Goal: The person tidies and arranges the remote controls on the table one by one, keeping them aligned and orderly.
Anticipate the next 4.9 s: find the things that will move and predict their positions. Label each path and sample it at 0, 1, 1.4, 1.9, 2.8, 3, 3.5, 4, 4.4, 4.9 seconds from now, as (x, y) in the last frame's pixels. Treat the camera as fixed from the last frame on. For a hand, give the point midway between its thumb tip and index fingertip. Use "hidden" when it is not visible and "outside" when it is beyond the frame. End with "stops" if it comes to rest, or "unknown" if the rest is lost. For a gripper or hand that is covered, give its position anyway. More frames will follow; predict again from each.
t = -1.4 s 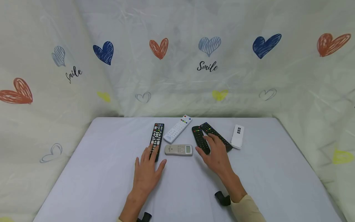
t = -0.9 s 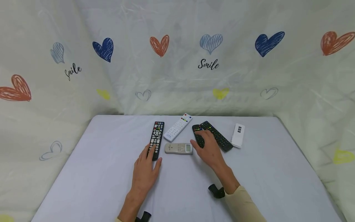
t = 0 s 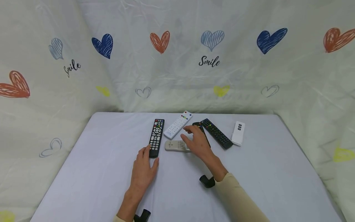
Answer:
right hand: (187, 132) (180, 132) (178, 131) (176, 130) (173, 127) (172, 126) (171, 126) (169, 125) (168, 123) (166, 122)

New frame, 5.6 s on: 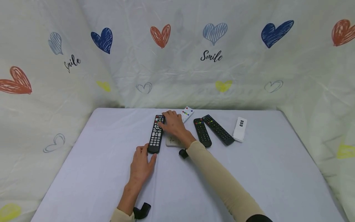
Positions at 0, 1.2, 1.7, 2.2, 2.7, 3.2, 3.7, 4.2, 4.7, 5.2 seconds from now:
black remote with white buttons: (157, 133) (156, 135) (156, 137) (154, 139) (151, 142) (149, 146) (147, 149) (144, 152) (141, 152) (136, 153)
left hand: (156, 150) (157, 150) (157, 152) (155, 155) (153, 159) (150, 163) (148, 166) (145, 170) (141, 171) (136, 171)
right hand: (165, 118) (163, 121) (162, 121) (160, 123) (157, 126) (154, 130) (152, 133) (149, 136) (147, 137) (143, 139)

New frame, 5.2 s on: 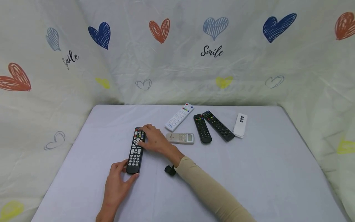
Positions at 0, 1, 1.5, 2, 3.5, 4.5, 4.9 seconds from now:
left hand: (137, 168) (132, 169) (132, 169) (133, 164) (147, 156) (160, 154) (163, 154)
right hand: (143, 136) (138, 137) (138, 137) (140, 134) (157, 130) (172, 131) (176, 132)

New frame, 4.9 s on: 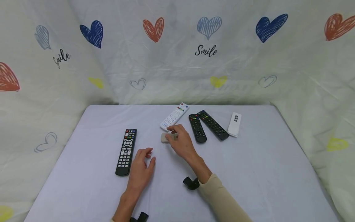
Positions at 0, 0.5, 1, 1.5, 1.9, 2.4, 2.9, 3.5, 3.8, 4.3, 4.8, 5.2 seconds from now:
gray remote with display: (166, 138) (166, 138) (166, 138) (166, 138) (166, 138) (166, 138) (177, 135) (176, 136) (175, 136) (174, 137) stops
left hand: (158, 154) (160, 153) (162, 151) (164, 149) (165, 147) (167, 144) (167, 141) (168, 139) (168, 140) (167, 140) (168, 143) (167, 146)
right hand: (171, 132) (178, 132) (183, 134) (189, 134) (190, 137) (190, 139) (190, 139) (190, 140) (189, 139) (189, 138) stops

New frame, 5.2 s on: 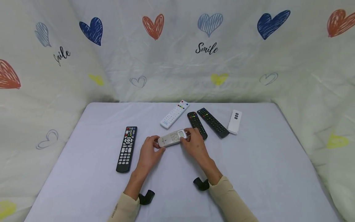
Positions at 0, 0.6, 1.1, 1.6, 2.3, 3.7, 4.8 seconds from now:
gray remote with display: (172, 138) (170, 139) (170, 139) (167, 139) (164, 142) (157, 146) (153, 147)
left hand: (167, 143) (165, 146) (167, 147) (166, 148) (165, 150) (160, 154) (156, 155)
right hand: (187, 134) (185, 133) (184, 132) (181, 131) (175, 131) (167, 134) (162, 136)

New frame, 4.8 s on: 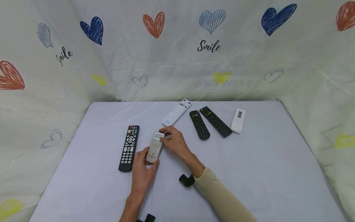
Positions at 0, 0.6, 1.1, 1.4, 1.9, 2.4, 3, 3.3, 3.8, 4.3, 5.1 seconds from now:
gray remote with display: (155, 147) (154, 148) (153, 149) (152, 149) (150, 150) (149, 151) (147, 150) stops
left hand: (158, 155) (156, 156) (155, 157) (155, 157) (153, 157) (152, 158) stops
right hand: (164, 135) (162, 136) (161, 137) (160, 137) (158, 138) (157, 139) (155, 139) (154, 139) stops

